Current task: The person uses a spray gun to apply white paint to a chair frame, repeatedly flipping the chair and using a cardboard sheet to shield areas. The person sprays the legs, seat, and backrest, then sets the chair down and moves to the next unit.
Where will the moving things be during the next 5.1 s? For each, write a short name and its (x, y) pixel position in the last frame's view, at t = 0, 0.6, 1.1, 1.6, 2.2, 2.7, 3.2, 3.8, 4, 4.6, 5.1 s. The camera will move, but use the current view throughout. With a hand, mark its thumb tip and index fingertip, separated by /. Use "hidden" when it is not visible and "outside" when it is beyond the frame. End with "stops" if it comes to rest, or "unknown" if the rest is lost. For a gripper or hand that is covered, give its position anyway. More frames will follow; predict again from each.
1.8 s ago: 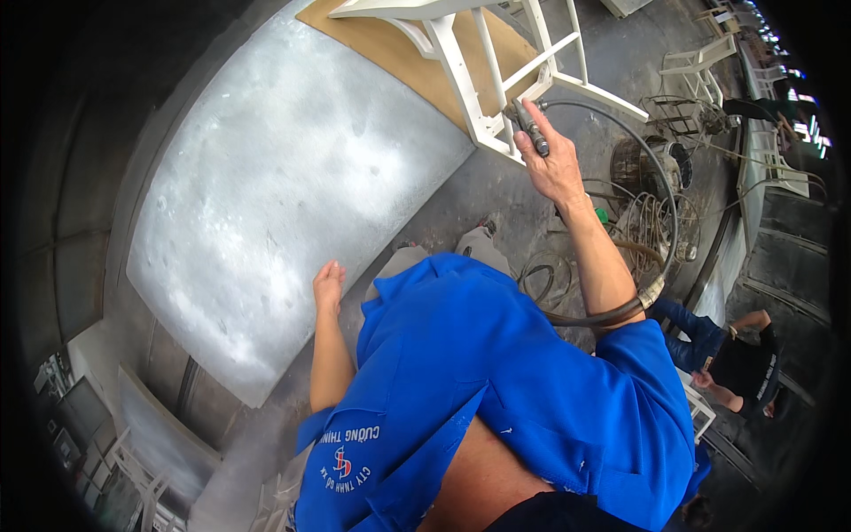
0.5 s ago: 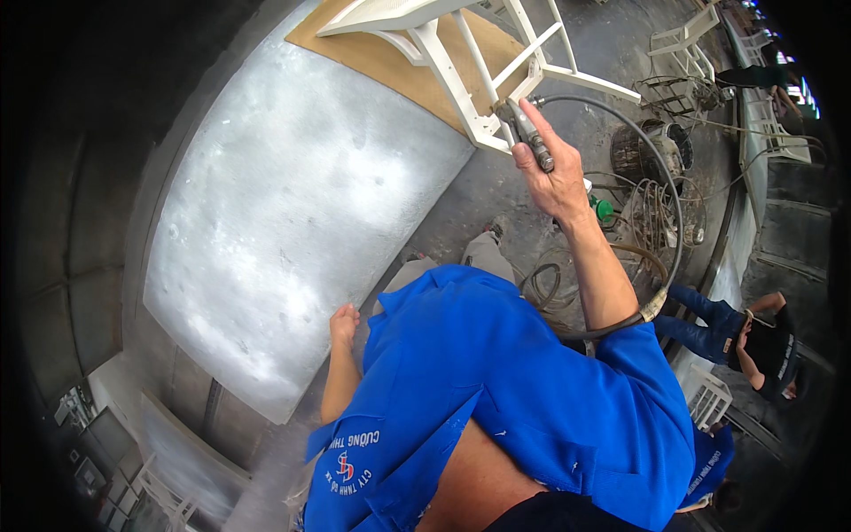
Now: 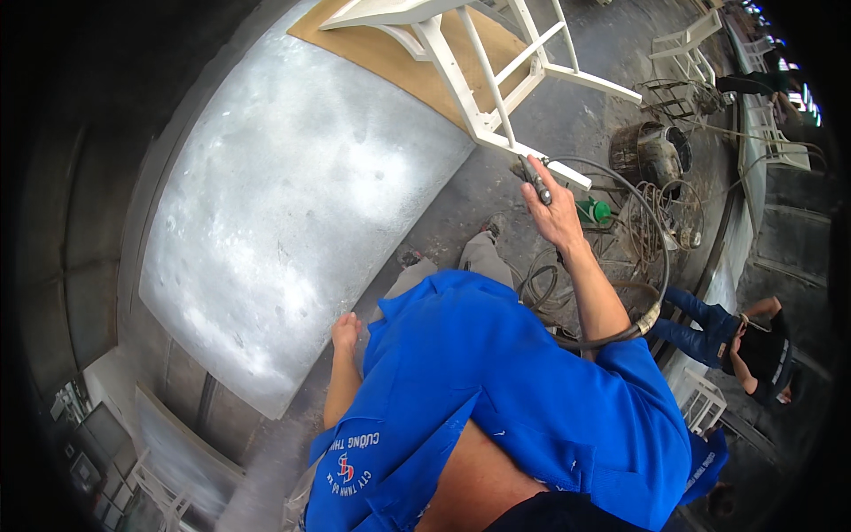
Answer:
metal spray gun with hose: (533, 180) (574, 262) (615, 237) (659, 246) (622, 246) (626, 216) (620, 220) hidden hidden hidden hidden
white wooden chair with cane backrest: (461, 51) (461, 51) (461, 51) (461, 51) (461, 51) (461, 51) (461, 51) (461, 51) (461, 51) (469, 23) (476, 33)
left hand: (353, 314)/(354, 314) (353, 250)/(354, 251) (499, 176)/(495, 167) (618, 237)/(623, 221) (638, 245)/(635, 241) (647, 220)/(642, 213) (629, 227)/(625, 216) (546, 211)/(538, 212) (488, 168)/(486, 172) (395, 63)/(399, 75) (379, 23)/(379, 30)
right hand: (522, 188)/(530, 160) (570, 296)/(576, 238) (603, 246)/(598, 219) (652, 252)/(648, 234) (663, 279)/(646, 281) (680, 315)/(678, 309) (657, 296)/(662, 295) (643, 140)/(645, 129) (619, 34)/(611, 19) outside outside

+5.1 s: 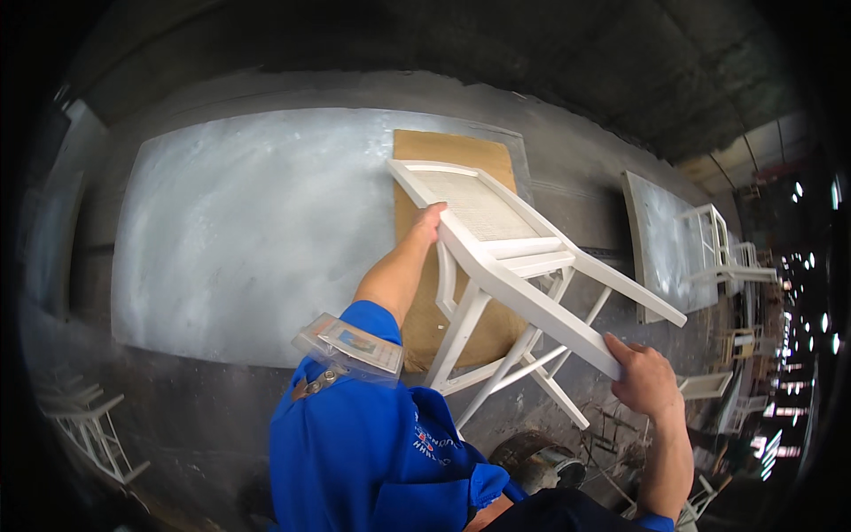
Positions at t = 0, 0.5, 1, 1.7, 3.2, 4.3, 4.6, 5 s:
white wooden chair with cane backrest: (505, 282) (492, 180) (392, 112) (280, 216) (213, 193) stops
brown cardboard sheet: (455, 253) (455, 253) (455, 253) (455, 253) (455, 253) (365, 237) (365, 240) (387, 237)
left hand: (446, 202)/(443, 204) (454, 2)/(443, 11) outside (68, 187)/(92, 153) (282, 360)/(283, 366) (329, 276)/(318, 277) (327, 282)/(313, 280) (347, 324)/(344, 321)
right hand: (624, 382)/(612, 338) (683, 349)/(684, 295) (393, 354)/(403, 331) (398, 218)/(455, 173) (421, 444)/(431, 448) (415, 529)/(438, 506) (413, 499)/(434, 479) (466, 502)/(484, 490)

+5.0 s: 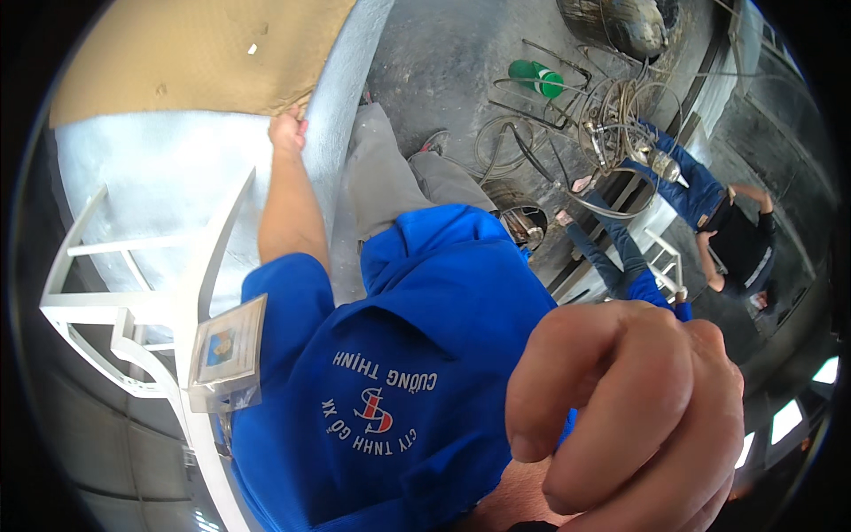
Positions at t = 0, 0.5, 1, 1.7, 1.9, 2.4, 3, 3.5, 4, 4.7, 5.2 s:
brown cardboard sheet: (199, 51) hidden (723, 446) (690, 316) (670, 263) (695, 144) (678, 16) (643, 7) (618, 7) (565, 22) (568, 18)
left hand: (295, 105)/(292, 107) (230, 83)/(232, 73) (440, 228)/(420, 216) (611, 273)/(589, 265) (619, 272)/(604, 255) (660, 214)/(647, 194) (658, 52)/(641, 28) (558, 55)/(545, 45) (548, 64)/(543, 59) (496, 91)/(490, 88) (501, 97)/(494, 93)
right hand: (573, 521)/outside (590, 273)/(587, 267) (538, 262)/(530, 246) (515, 240)/(527, 219) (507, 224)/(532, 187) (538, 166)/(566, 135) (568, 52)/(583, 53) (458, 159)/(461, 158) (428, 148)/(425, 144) (420, 183)/(415, 171) (419, 178)/(414, 167)

